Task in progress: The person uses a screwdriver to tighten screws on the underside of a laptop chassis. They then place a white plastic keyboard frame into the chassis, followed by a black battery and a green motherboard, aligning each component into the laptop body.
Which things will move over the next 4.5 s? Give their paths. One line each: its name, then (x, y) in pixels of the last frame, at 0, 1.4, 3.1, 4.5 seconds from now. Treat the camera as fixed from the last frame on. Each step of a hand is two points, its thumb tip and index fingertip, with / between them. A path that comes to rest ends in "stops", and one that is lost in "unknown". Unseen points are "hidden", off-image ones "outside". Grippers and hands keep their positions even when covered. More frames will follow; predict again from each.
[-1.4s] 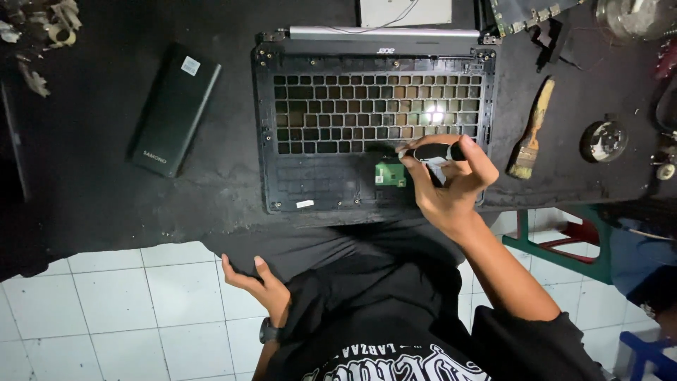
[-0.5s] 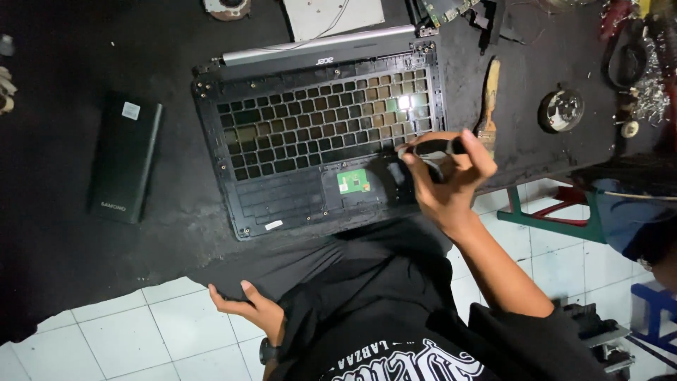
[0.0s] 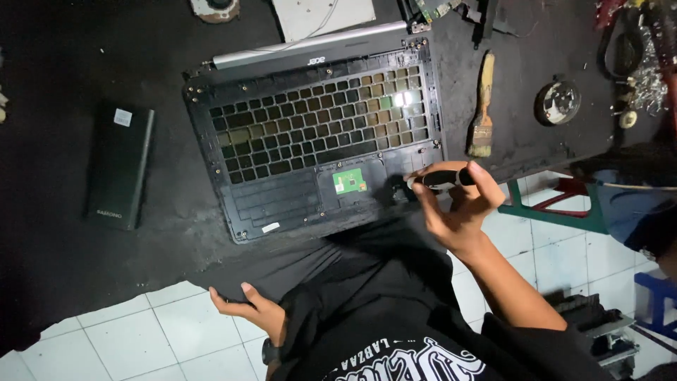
black and white screwdriver: (441, 179) (500, 104) (456, 111) (456, 111)
left hand: (240, 287)/(212, 290) (241, 290)/(213, 292) (238, 306)/(211, 317) unknown
right hand: (416, 182)/(468, 170) (477, 123)/(545, 85) (414, 248)/(411, 244) outside

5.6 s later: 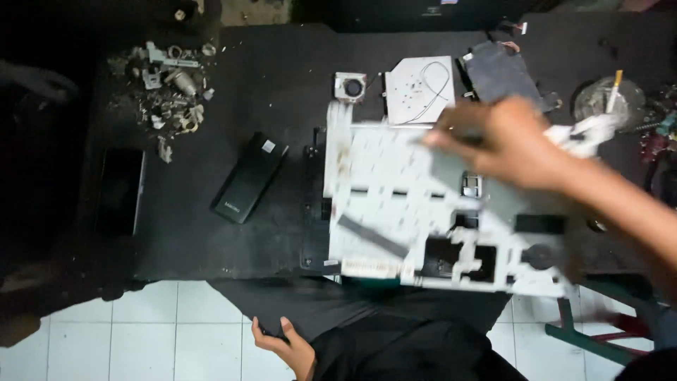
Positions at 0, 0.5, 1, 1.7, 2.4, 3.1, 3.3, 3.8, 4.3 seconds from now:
white perforated keyboard frame plate: (450, 201) (402, 214) (395, 207) (389, 207) (396, 204) (394, 201) (395, 201) (401, 204) (404, 203)
left hand: (278, 319)/(257, 319) (279, 319)/(257, 320) (235, 299)/(233, 291) (356, 228)/(343, 202) (361, 225)/(350, 199) (362, 229)/(349, 197) (370, 226)/(359, 184) (380, 221)/(373, 173) (375, 204)/(363, 166)
right hand: (431, 141)/(435, 137) (367, 168)/(380, 161) (475, 183)/(486, 181) (496, 246)/(497, 251) (505, 243)/(502, 254) (500, 239)/(515, 259) (479, 231)/(495, 209) (471, 191)/(504, 156) (473, 183)/(498, 153)

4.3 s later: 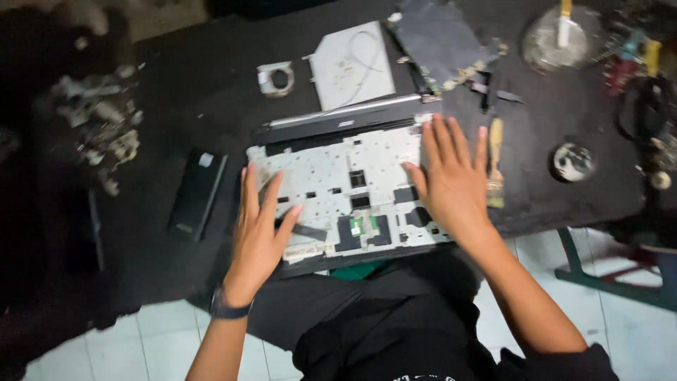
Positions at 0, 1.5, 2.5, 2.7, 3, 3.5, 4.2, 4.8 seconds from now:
white perforated keyboard frame plate: (351, 193) (355, 178) (352, 157) (353, 157) (353, 166) (351, 180) stops
motherboard covered in dark film: (442, 44) (442, 44) (442, 44) (442, 44) (442, 44) (442, 44) (431, 30) (435, 32)
left hand: (301, 208)/(283, 171) (317, 205)/(299, 163) (336, 191)/(319, 149) (336, 192)/(319, 150) (331, 202)/(317, 158) (275, 176)/(257, 127) (278, 175)/(266, 130) (279, 176)/(267, 130)
right hand: (404, 164)/(425, 127) (395, 178)/(410, 137) (381, 176)/(389, 132) (382, 176)/(389, 131) (381, 185)/(387, 140) (427, 131)/(423, 83) (445, 84)/(419, 84) (443, 93)/(437, 89)

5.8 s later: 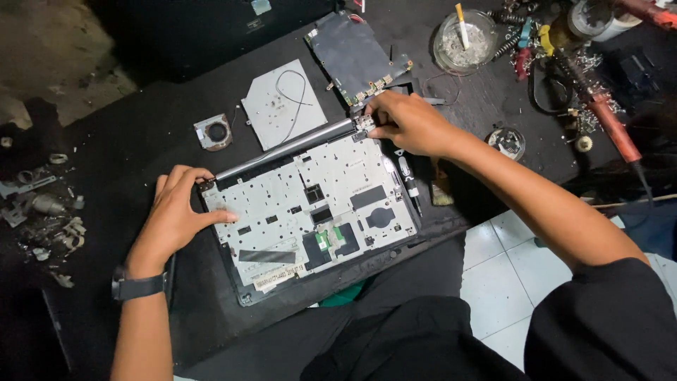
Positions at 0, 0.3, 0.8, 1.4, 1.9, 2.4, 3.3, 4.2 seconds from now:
black and white screwdriver: (408, 179) (408, 179) (408, 179) (408, 179) (408, 179) (408, 179) (407, 160) (509, 158)
black Acer laptop chassis: (309, 206) (309, 206) (309, 206) (309, 206) (324, 206) (322, 203) (312, 207) (316, 199)
left hand: (232, 217)/(212, 179) (233, 217)/(212, 179) (233, 215)/(212, 178) (235, 218)/(212, 181) (254, 200)/(226, 171) (252, 195)/(223, 176) (259, 203)/(215, 173) (271, 213)/(233, 179)
right hand: (372, 136)/(371, 116) (371, 132)/(369, 115) (367, 137)/(370, 112) (368, 139)/(370, 109) (322, 151)/(320, 132) (317, 157)/(322, 134) (402, 170)/(419, 173) (502, 173)/(497, 167)

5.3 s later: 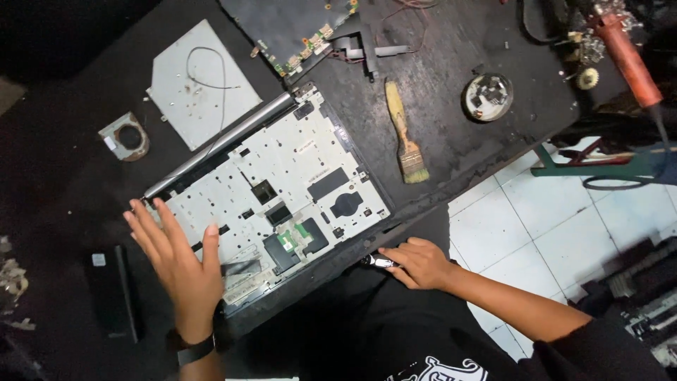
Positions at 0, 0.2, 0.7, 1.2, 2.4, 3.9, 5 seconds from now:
black and white screwdriver: (381, 261) (379, 263) (395, 255) (469, 193) (404, 278) (430, 220) (447, 176)
white perforated keyboard frame plate: (267, 201) (267, 201) (267, 201) (267, 201) (236, 221) (239, 219) (213, 221)
black Acer laptop chassis: (267, 201) (267, 201) (267, 201) (267, 201) (239, 226) (248, 218) (225, 217)
black screwdriver bit case: (110, 294) (110, 294) (110, 294) (110, 294) (110, 294) (110, 294) (102, 272)
left hand: (212, 226)/(155, 200) (211, 227)/(155, 199) (222, 242)/(182, 223) (218, 348)/(206, 326) (141, 376)/(141, 366) (197, 353)/(205, 335) (98, 321)/(63, 314)
right hand: (389, 269)/(382, 252) (388, 269)/(381, 252) (402, 263)/(392, 245) (456, 197)/(452, 195) (355, 292)/(372, 265) (397, 229)/(402, 202) (447, 189)/(446, 187)

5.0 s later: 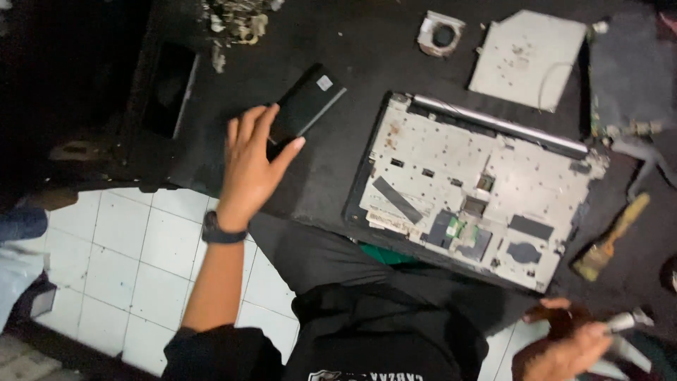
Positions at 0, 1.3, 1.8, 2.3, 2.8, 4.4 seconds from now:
black and white screwdriver: (622, 323) (534, 241) (559, 212) (663, 159) (499, 207) (434, 300)
black screwdriver bit case: (304, 106) (424, 237) (426, 236) (414, 253) (372, 244) (259, 95)
left hand: (299, 142)/(282, 111) (432, 247)/(440, 236) (432, 253)/(436, 243) (421, 266)/(428, 253) (380, 262)/(384, 251) (259, 115)/(254, 90)
right hand: (597, 326)/(582, 320) (492, 228)/(491, 221) (510, 209)/(529, 229) (588, 169)/(608, 189) (467, 223)/(475, 198) (435, 313)/(434, 299)

